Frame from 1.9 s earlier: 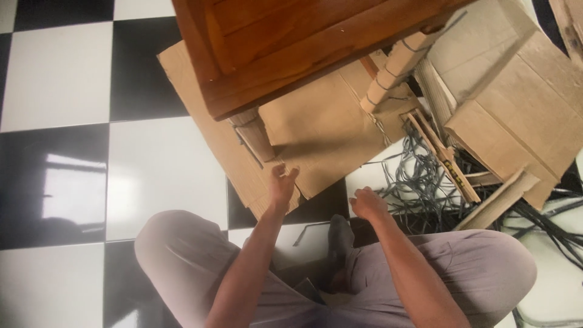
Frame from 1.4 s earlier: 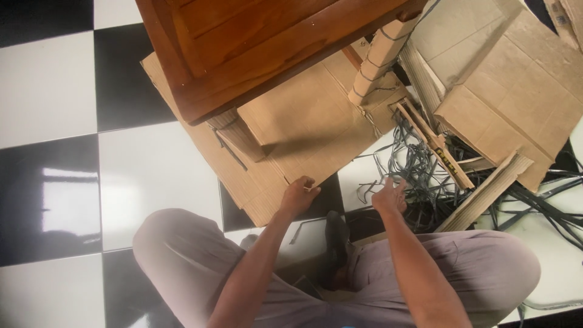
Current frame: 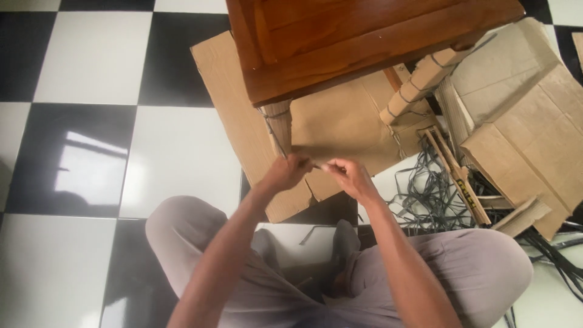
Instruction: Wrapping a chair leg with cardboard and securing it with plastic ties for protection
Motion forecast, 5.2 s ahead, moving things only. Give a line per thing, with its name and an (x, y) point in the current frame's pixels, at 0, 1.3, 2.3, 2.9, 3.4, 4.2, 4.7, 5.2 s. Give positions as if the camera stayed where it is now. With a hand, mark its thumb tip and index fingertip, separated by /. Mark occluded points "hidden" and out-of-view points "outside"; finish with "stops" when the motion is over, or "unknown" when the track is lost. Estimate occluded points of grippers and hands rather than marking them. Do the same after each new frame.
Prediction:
dark plastic tie: (316, 165) (279, 106) (288, 139) (280, 147) (282, 147) (276, 146) (274, 140) (274, 140)
left hand: (309, 165)/(305, 172) (276, 107)/(275, 86) (273, 140)/(273, 138) (279, 145)/(278, 146) (282, 149)/(281, 151) (272, 152)/(273, 148) (270, 145)/(271, 147) (252, 129)/(271, 136)
right hand: (326, 169)/(326, 169) (307, 106)/(306, 96) (302, 142)/(297, 145) (285, 142)/(283, 144) (283, 139)/(282, 142) (275, 143)/(279, 143) (277, 146)/(269, 141) (276, 143)/(276, 144)

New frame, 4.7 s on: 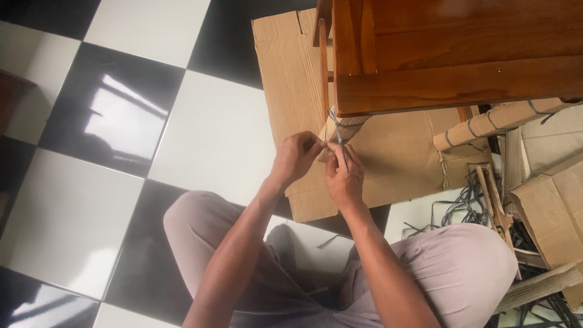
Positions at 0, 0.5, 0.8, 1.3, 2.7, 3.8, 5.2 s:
left hand: (321, 147)/(319, 149) (305, 127)/(321, 138) (315, 131)/(328, 139) (312, 130)/(327, 141) (322, 132)/(324, 130) (326, 145)/(326, 144) (322, 147)/(322, 149)
right hand: (330, 151)/(323, 145) (329, 148)/(328, 149) (328, 149)/(329, 150) (328, 146)/(332, 147) (340, 155)/(336, 148) (325, 160)/(322, 163) (330, 149)/(326, 146)

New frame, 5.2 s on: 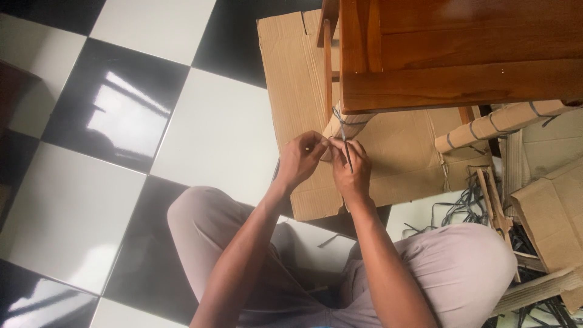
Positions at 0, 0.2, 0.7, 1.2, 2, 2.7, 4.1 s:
left hand: (325, 144)/(325, 147) (313, 124)/(327, 137) (330, 140)/(331, 143) (328, 140)/(330, 143) (323, 147)/(325, 142) (330, 142)/(330, 144) (352, 204)/(350, 201)
right hand: (333, 147)/(329, 143) (335, 145)/(334, 145) (337, 145)/(337, 145) (337, 148)/(335, 142) (330, 146)/(330, 143) (341, 141)/(351, 144) (397, 233)/(399, 225)

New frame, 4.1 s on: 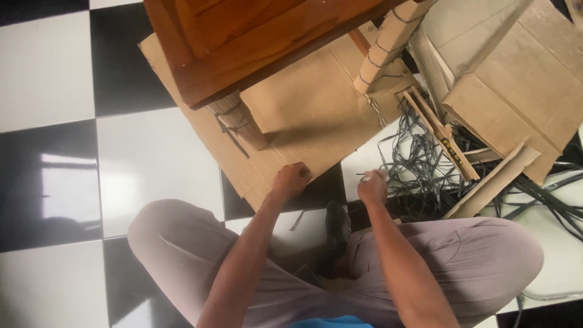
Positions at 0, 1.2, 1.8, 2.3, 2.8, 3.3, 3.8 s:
dark plastic tie: (366, 174) (286, 156) (282, 129) (246, 132) (245, 136) (257, 150) (255, 154)
left hand: (307, 176)/(306, 174) (275, 147)/(285, 160) (227, 132)/(232, 126) (237, 118)/(246, 117) (237, 138)/(239, 139) (254, 145)/(253, 145) (263, 144)/(263, 148)
right hand: (365, 183)/(364, 174) (294, 158)/(294, 164) (303, 130)/(307, 137) (268, 117)/(265, 119) (272, 118)/(273, 124) (264, 144)/(266, 150) (256, 160)/(255, 166)

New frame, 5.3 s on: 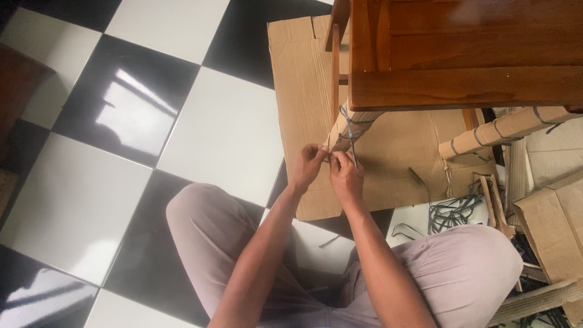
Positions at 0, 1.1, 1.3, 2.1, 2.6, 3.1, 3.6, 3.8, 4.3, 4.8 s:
left hand: (329, 147)/(327, 152) (328, 163)/(331, 155) (325, 157)/(324, 157) (319, 141)/(315, 143) (317, 137)/(318, 139) (330, 157)/(328, 159) (333, 167)/(333, 163) (332, 167)/(329, 161) (332, 159)/(331, 160) (331, 153)/(329, 156)
right hand: (334, 158)/(332, 157) (334, 160)/(331, 158) (332, 164)/(327, 158) (341, 160)/(337, 157) (337, 165)/(332, 165) (327, 171)/(322, 176) (330, 157)/(333, 158) (336, 155)/(334, 155) stops

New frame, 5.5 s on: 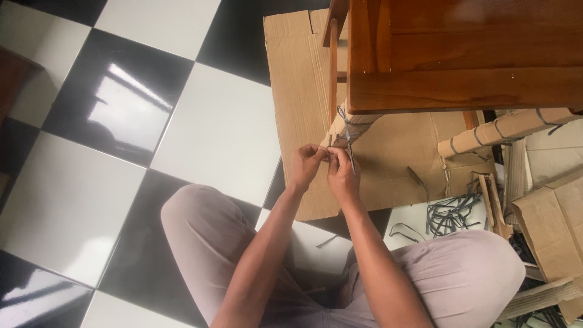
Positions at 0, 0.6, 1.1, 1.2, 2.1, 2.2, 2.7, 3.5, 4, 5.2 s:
dark plastic tie: hidden hidden hidden hidden hidden hidden (400, 226) (329, 185) (328, 176) (302, 136)
left hand: (326, 151)/(327, 151) (326, 157)/(327, 155) (327, 153)/(326, 158) (326, 154)/(326, 158) (328, 180)/(327, 176) (330, 185)/(330, 181) (334, 197)/(334, 193) (327, 170)/(331, 173) (339, 177)/(340, 180) (310, 139)/(318, 133)
right hand: (331, 157)/(326, 151) (331, 157)/(328, 154) (335, 154)/(342, 156) (341, 150)/(347, 152) (366, 180)/(367, 179) (370, 195)/(372, 194) (388, 217)/(393, 214) (339, 204)/(342, 205) (336, 187)/(337, 185) (344, 156)/(346, 158)

